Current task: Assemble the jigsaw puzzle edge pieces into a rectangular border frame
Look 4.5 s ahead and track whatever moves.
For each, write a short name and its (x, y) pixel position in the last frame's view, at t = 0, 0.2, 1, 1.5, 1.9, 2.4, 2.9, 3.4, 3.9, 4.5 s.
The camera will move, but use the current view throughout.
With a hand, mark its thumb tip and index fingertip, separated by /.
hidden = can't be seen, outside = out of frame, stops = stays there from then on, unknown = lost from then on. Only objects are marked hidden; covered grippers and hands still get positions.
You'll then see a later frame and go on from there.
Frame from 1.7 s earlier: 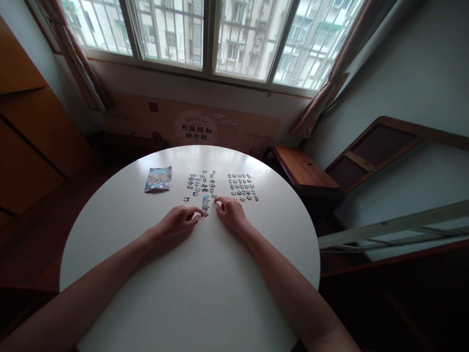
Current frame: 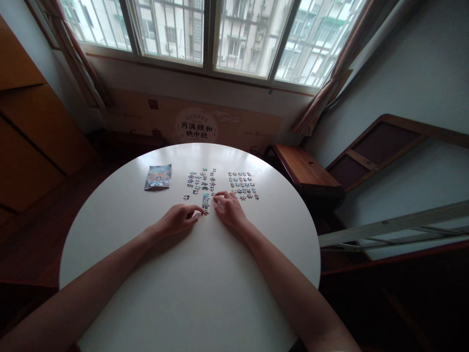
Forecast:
small jigsaw edge piece: (213, 195) (214, 195) (213, 196) (215, 197) (215, 198) (215, 199) (216, 204) (215, 205) (215, 209) (204, 219)
right hand: (216, 204)/(211, 200) (216, 204)/(212, 200) (217, 202)/(212, 200) (221, 201)/(214, 194) (219, 201)/(214, 196) (217, 202)/(213, 201) (219, 201)/(217, 198) (217, 205)/(216, 206) (218, 209)/(218, 210) (208, 219)/(206, 218)

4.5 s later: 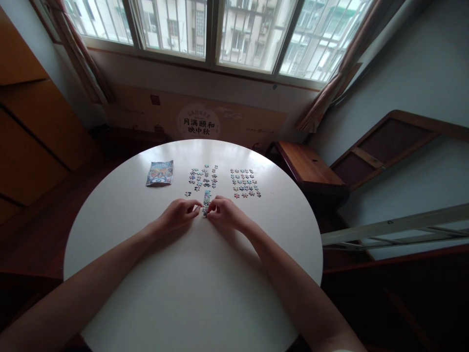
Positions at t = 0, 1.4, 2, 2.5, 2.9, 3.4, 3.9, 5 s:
assembled strip of puzzle pieces: (207, 199) (207, 199) (207, 199) (207, 199) (208, 201) (216, 198) stops
small jigsaw edge piece: (206, 215) (204, 214) (204, 214) (205, 214) (205, 214) (211, 209) (215, 208) (217, 207)
left hand: (198, 209)/(201, 209) (197, 214)/(202, 216) (198, 213)/(202, 215) (196, 213)/(204, 214) (198, 215)/(206, 213) (204, 216)/(214, 209) stops
right hand: (210, 215)/(208, 214) (209, 213)/(207, 212) (215, 206)/(212, 206) (215, 205)/(211, 204) (213, 207)/(206, 203) (218, 201)/(213, 201) (221, 199)/(215, 197) (221, 199)/(215, 194)

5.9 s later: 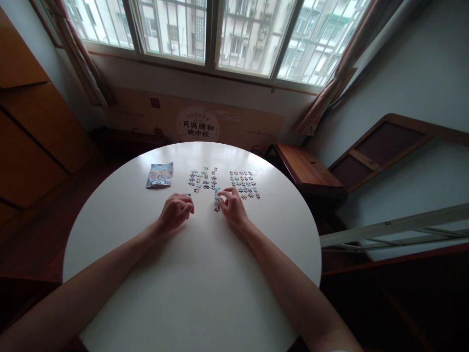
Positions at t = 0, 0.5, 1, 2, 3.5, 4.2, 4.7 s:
small jigsaw edge piece: (213, 187) (213, 187) (213, 187) (213, 187) (214, 187) (207, 202) (210, 219)
left hand: (191, 205)/(185, 221) (194, 204)/(199, 199) (187, 206)/(197, 202) (195, 205)/(191, 214) (195, 205)/(188, 214) (196, 205)/(189, 215) (200, 213)/(204, 213)
right hand: (222, 200)/(217, 196) (226, 191)/(224, 185) (234, 195)/(224, 191) (231, 196)/(225, 192) (218, 194)/(215, 187) (212, 209)/(206, 207) (212, 224)/(213, 221)

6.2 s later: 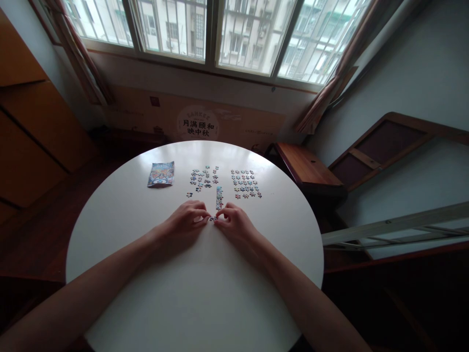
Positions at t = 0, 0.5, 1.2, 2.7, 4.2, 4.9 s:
left hand: (209, 219)/(210, 221) (210, 221)/(214, 222) (208, 219)/(212, 221) (209, 222)/(219, 212) stops
right hand: (216, 222)/(216, 220) (216, 220)/(214, 217) (221, 217)/(221, 218) (222, 211)/(221, 212) stops

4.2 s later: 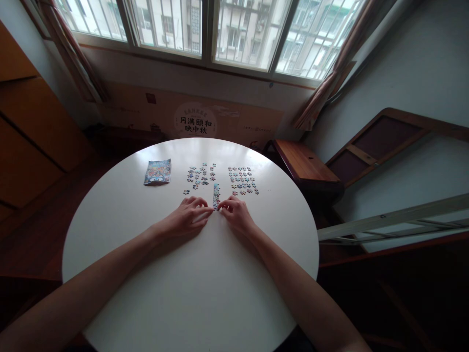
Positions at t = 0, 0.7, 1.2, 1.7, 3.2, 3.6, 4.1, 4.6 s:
right hand: (223, 209)/(217, 209) (223, 209)/(217, 209) (223, 209)/(217, 209) (223, 209)/(217, 209) (212, 214)/(211, 205) (211, 214)/(211, 204) stops

